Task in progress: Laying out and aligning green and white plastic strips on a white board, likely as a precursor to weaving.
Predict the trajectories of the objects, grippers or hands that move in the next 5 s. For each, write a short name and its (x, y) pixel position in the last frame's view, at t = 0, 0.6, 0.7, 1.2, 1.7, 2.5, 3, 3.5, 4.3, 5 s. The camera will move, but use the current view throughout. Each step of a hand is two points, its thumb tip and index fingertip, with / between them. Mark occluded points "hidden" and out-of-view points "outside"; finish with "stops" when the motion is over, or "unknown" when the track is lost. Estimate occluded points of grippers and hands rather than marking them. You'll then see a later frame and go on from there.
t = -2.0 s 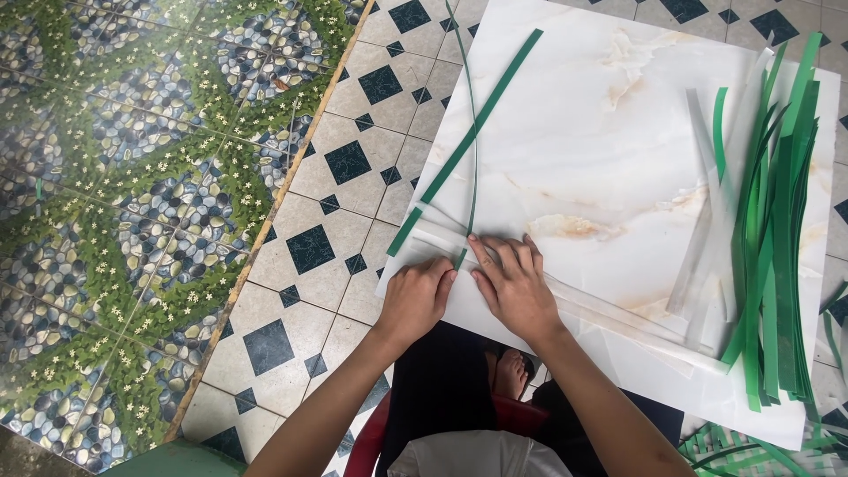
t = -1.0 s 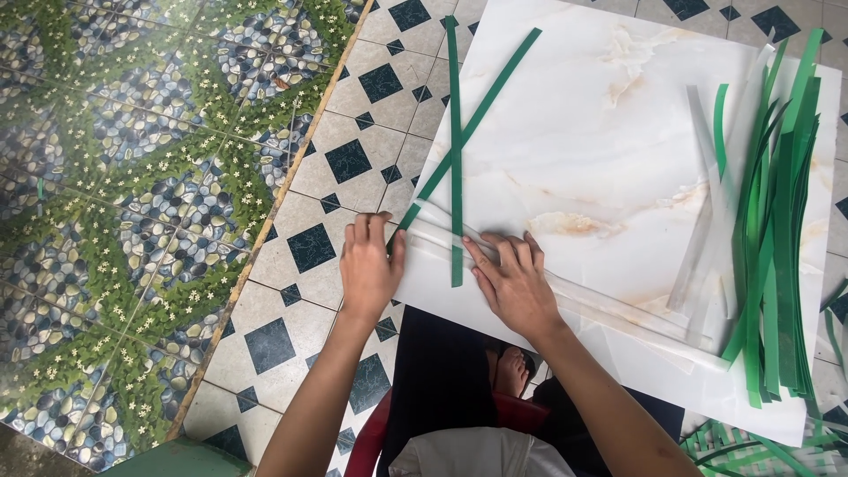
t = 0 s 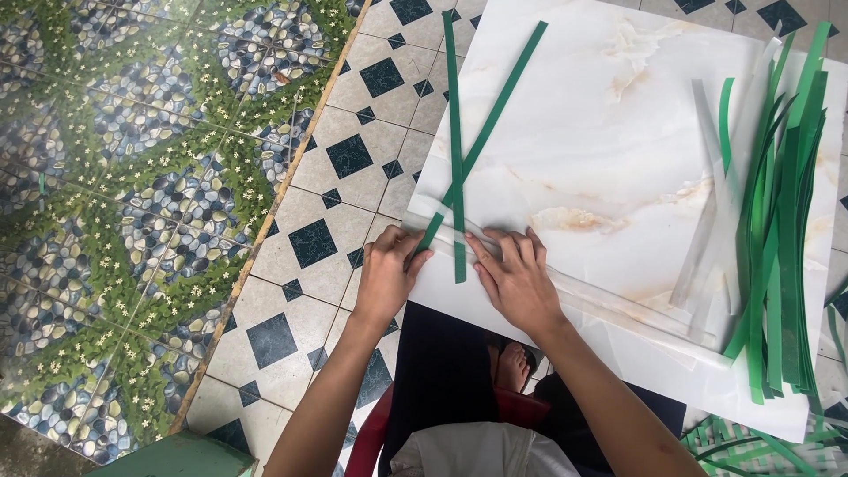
dark green plastic strip: (481, 140) (489, 147) (489, 146) (486, 143) (490, 145) (462, 142) (463, 138) (474, 144) (477, 136) (468, 138)
dark green plastic strip: (456, 146) (456, 146) (456, 146) (456, 146) (456, 146) (456, 146) (458, 142) (492, 144) (506, 141) (493, 141)
left hand: (430, 253)/(425, 235) (428, 255)/(427, 234) (427, 255)/(428, 234) (405, 244)/(411, 226) (414, 250)/(424, 236) (431, 252)/(432, 222) (469, 272)/(461, 228) (456, 267)/(463, 222) (434, 265)/(447, 219) (426, 235)/(407, 209)
right hand: (478, 266)/(464, 235) (478, 267)/(456, 237) (480, 269)/(455, 241) (481, 269)/(459, 245) (481, 269)/(459, 245) (480, 267)/(460, 242) (479, 267)/(463, 246) (480, 267)/(462, 240) (453, 259)/(470, 223) (455, 257)/(463, 220)

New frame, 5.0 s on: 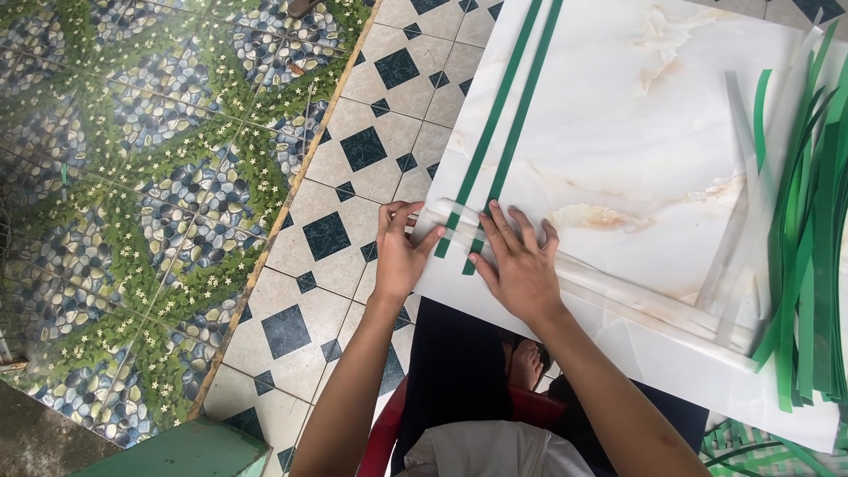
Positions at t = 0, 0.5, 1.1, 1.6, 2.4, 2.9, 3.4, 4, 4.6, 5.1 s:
dark green plastic strip: (488, 131) (485, 128) (485, 125) (483, 128) (490, 131) (491, 133) (498, 134) (511, 133) (501, 135) (501, 135)
bunch of green plastic strips: (811, 232) (811, 232) (811, 232) (811, 232) (811, 232) (811, 232) (811, 232) (811, 232) (820, 218) (822, 210)
left hand: (443, 231)/(423, 204) (437, 230)/(429, 207) (435, 236)/(448, 202) (437, 235)/(460, 202) (452, 254)/(472, 202) (453, 254)/(474, 218) (469, 259)/(473, 218) stops
right hand: (472, 254)/(481, 216) (472, 255)/(479, 213) (472, 255)/(478, 213) (471, 255)/(481, 214) (470, 254)/(470, 218) (468, 254)/(474, 221) (481, 250)/(476, 215) (557, 325)/(564, 282) (723, 262)/(743, 251) (735, 258)/(752, 225)

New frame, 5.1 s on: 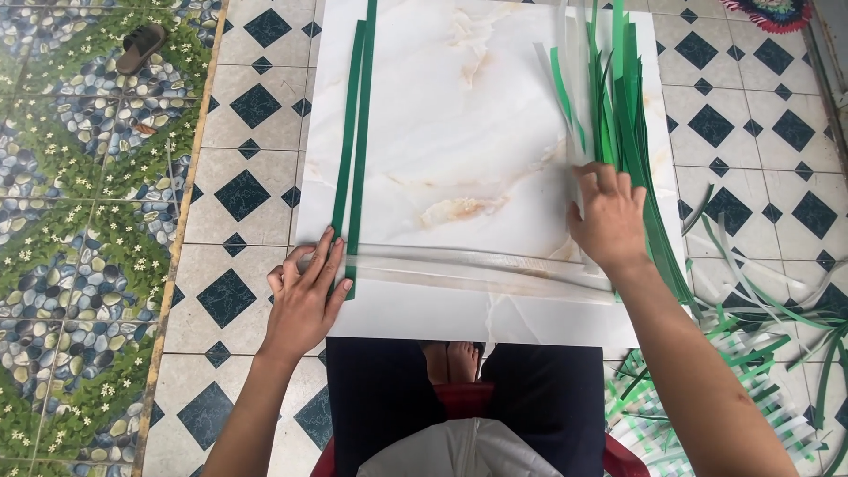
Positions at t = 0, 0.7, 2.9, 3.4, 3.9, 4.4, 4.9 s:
light green plastic strip: hidden hidden (474, 114) (416, 139) (405, 145) (407, 139) (401, 139)
bunch of green plastic strips: (623, 152) (630, 162) (622, 177) stops
left hand: (349, 283)/(343, 241) (351, 284)/(345, 243) (378, 410)/(403, 418) unknown
right hand: (576, 210)/(579, 179) (622, 268)/(677, 225) (438, 196)/(437, 187) (403, 204)/(404, 191) (397, 204)/(398, 196) (393, 208)/(397, 202) (393, 208)/(393, 205)

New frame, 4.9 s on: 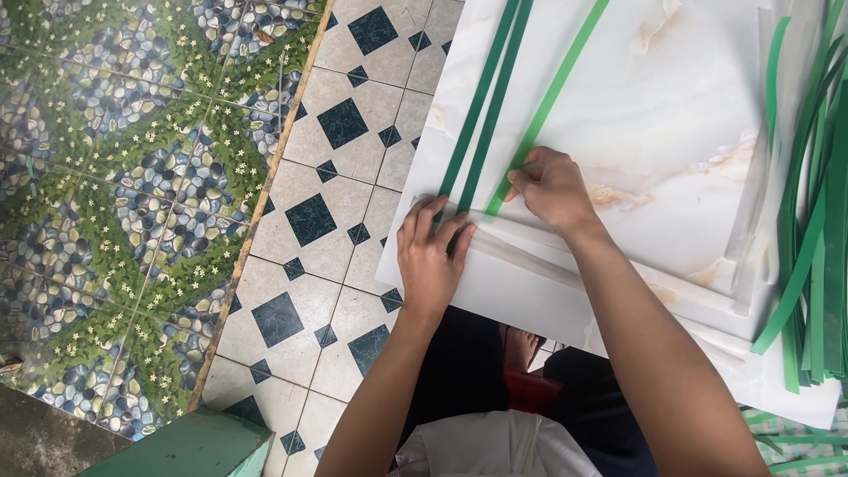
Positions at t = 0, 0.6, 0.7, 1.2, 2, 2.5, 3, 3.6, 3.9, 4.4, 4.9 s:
light green plastic strip: (549, 101) (547, 104) (549, 102) (553, 108) (541, 108) (535, 130) (510, 127) stops
translucent white plastic strip: (564, 240) (564, 240) (564, 240) (564, 240) (564, 240) (564, 240) (564, 240) (581, 255) stops
translucent white plastic strip: (571, 262) (571, 262) (571, 262) (571, 262) (571, 262) (571, 262) (571, 262) (588, 272) stops
translucent white plastic strip: (571, 278) (571, 278) (571, 278) (571, 278) (571, 278) (571, 278) (571, 278) (593, 293) stops
left hand: (473, 227)/(467, 219) (473, 224)/(466, 221) (474, 224)/(466, 221) (472, 226)/(467, 223) (468, 248)/(470, 218) (469, 247)/(470, 220) (469, 246)/(469, 220) (432, 247)/(456, 200) (448, 254)/(455, 211) (450, 256)/(437, 207) (434, 253)/(424, 232)
right hand: (515, 179)/(514, 174) (510, 189)/(514, 184) (510, 190)/(516, 187) (510, 197)/(519, 195) (498, 209)/(507, 203) (490, 229)/(519, 188) (455, 275)/(501, 174) (458, 269)/(502, 171) (458, 274)/(498, 176) (460, 274)/(494, 183) (459, 274)/(494, 184)

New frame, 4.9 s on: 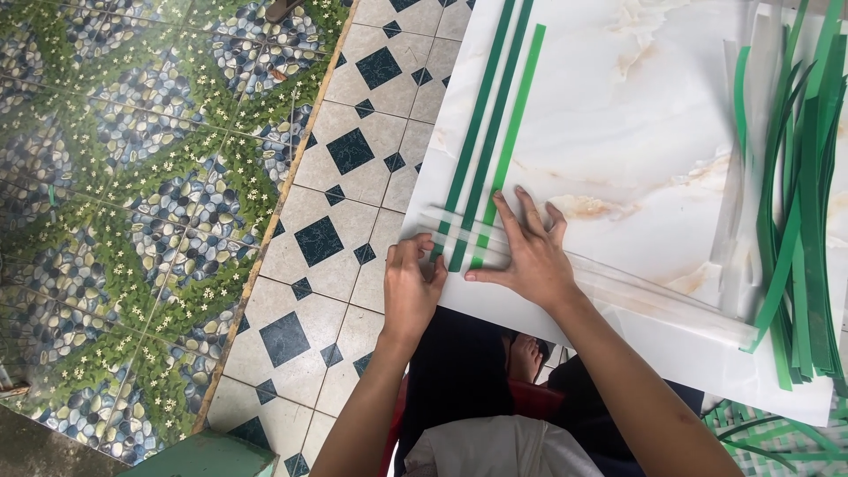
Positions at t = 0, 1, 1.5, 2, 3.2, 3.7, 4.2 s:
light green plastic strip: (509, 146) (510, 149) (511, 151) (510, 156) (521, 160) stops
left hand: (439, 262)/(430, 242) (442, 263)/(435, 243) (442, 263)/(433, 242) (442, 264)/(429, 245) outside outside outside
right hand: (462, 280)/(493, 196) (466, 276)/(495, 199) (464, 273)/(487, 214) (473, 302)/(479, 263) (666, 399)/(662, 389) (680, 401)/(668, 396) (676, 398)/(665, 391)

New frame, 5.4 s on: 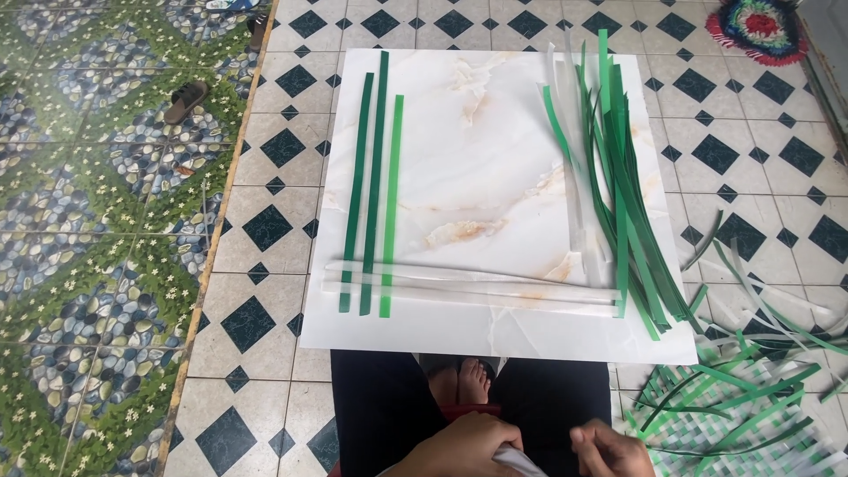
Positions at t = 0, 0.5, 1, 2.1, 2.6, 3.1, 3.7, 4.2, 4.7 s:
bunch of green plastic strips: (625, 199) (625, 199) (625, 199) (625, 199) (625, 199) (625, 199) (621, 183) (623, 174) (621, 170)
left hand: outside/(520, 464) (531, 447)/(531, 444) (520, 443)/(519, 443) (532, 458)/(515, 438) (543, 474)/(527, 446) (534, 471)/(516, 441) (478, 380)/(475, 360) (486, 393)/(469, 393) (487, 394)/(472, 385)

